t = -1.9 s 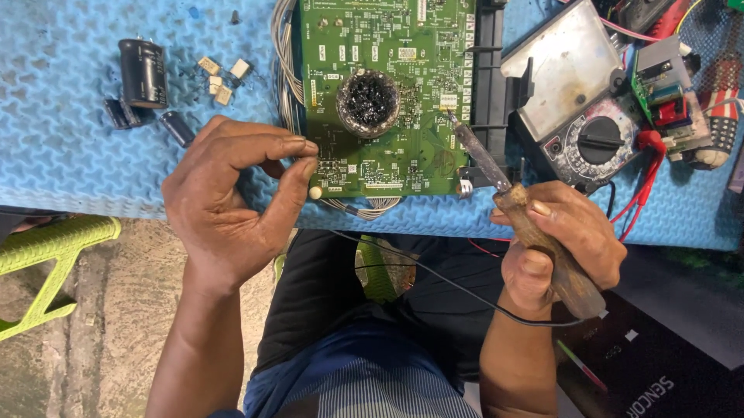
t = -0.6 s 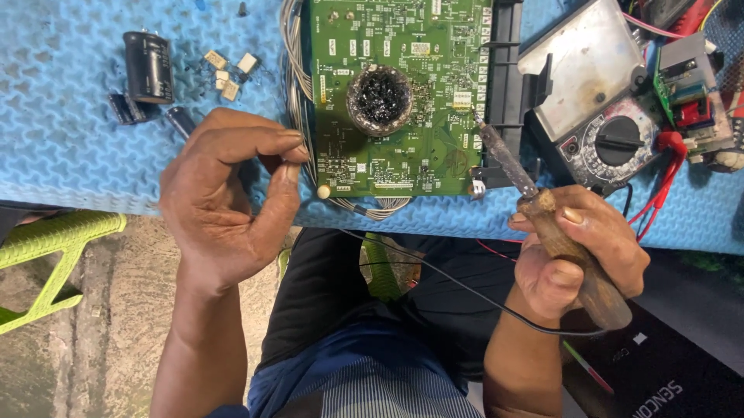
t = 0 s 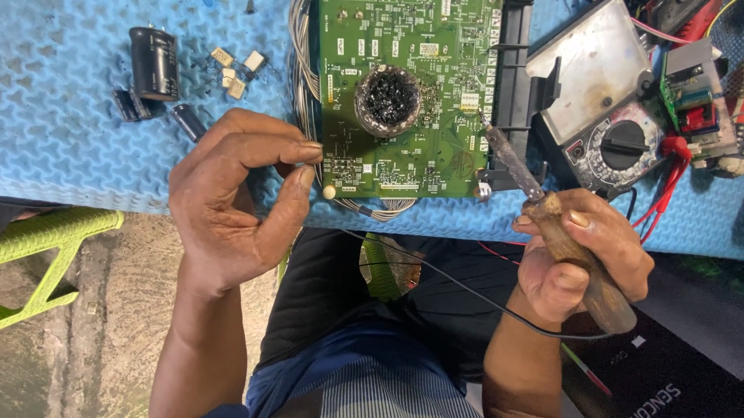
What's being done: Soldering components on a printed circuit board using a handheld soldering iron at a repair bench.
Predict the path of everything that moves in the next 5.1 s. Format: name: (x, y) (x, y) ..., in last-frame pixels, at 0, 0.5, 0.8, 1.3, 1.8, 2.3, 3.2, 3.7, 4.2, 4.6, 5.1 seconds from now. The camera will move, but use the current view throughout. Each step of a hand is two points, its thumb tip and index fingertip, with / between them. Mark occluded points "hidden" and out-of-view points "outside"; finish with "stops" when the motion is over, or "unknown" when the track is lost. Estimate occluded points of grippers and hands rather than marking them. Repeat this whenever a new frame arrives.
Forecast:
left hand: (308, 166)/(306, 154) (321, 176)/(317, 160) (353, 240)/(338, 226) (412, 268)/(377, 220) (437, 259)/(406, 197) (433, 255)/(409, 193) (384, 249)/(360, 200) (351, 222)/(339, 200) (365, 223)/(358, 208) (347, 201)/(342, 197) (336, 172)/(326, 151)
right hand: (568, 276)/(570, 225) (569, 276)/(572, 225) (567, 278)/(569, 226) (571, 282)/(568, 228) (581, 280)/(570, 228) (581, 278)/(571, 227) (575, 283)/(566, 226) (567, 279)/(566, 225) (575, 285)/(565, 229) (577, 286)/(566, 227) (585, 290)/(595, 223)

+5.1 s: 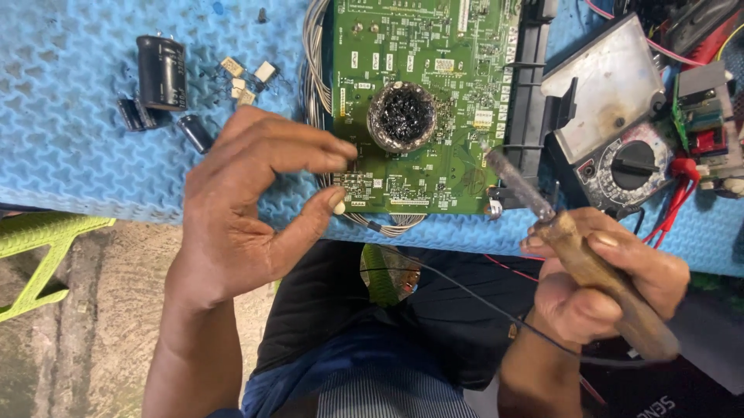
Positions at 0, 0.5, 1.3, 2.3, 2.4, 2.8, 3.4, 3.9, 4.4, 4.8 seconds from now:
wooden-handled soldering iron: (573, 246) (605, 276) (586, 218) (544, 177) (545, 176) (550, 178) (571, 229) (562, 227) (559, 224) (555, 222)
left hand: (345, 186)/(336, 166) (344, 177)/(323, 146) (351, 184)/(337, 146) (358, 192)/(358, 151) (358, 188)/(357, 150) (358, 186)/(357, 152) (364, 203)/(358, 175) (370, 211)/(366, 199) stops
right hand: (598, 317)/(607, 246) (678, 377)/(656, 269) (663, 279)/(638, 195) (588, 178)/(568, 151) (586, 183)/(575, 149) (594, 205)/(589, 153) (592, 255)/(588, 206) (570, 249)/(569, 216) (572, 243)/(565, 210) (562, 242)/(560, 207)

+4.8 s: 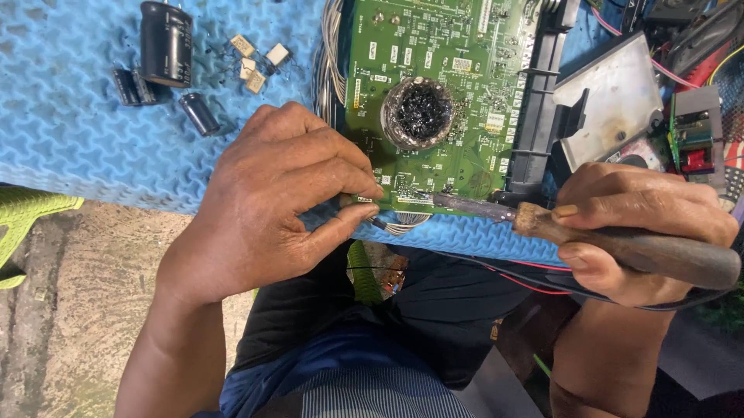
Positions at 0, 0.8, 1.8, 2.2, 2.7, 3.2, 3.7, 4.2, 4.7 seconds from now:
right hand: (567, 249)/(565, 214) (560, 254)/(563, 226) (559, 259)/(565, 236) (559, 263)/(561, 238) (560, 255)/(562, 232) (560, 245)/(557, 227) (566, 250)/(561, 230) (559, 261)/(557, 239) (558, 272)/(563, 244)

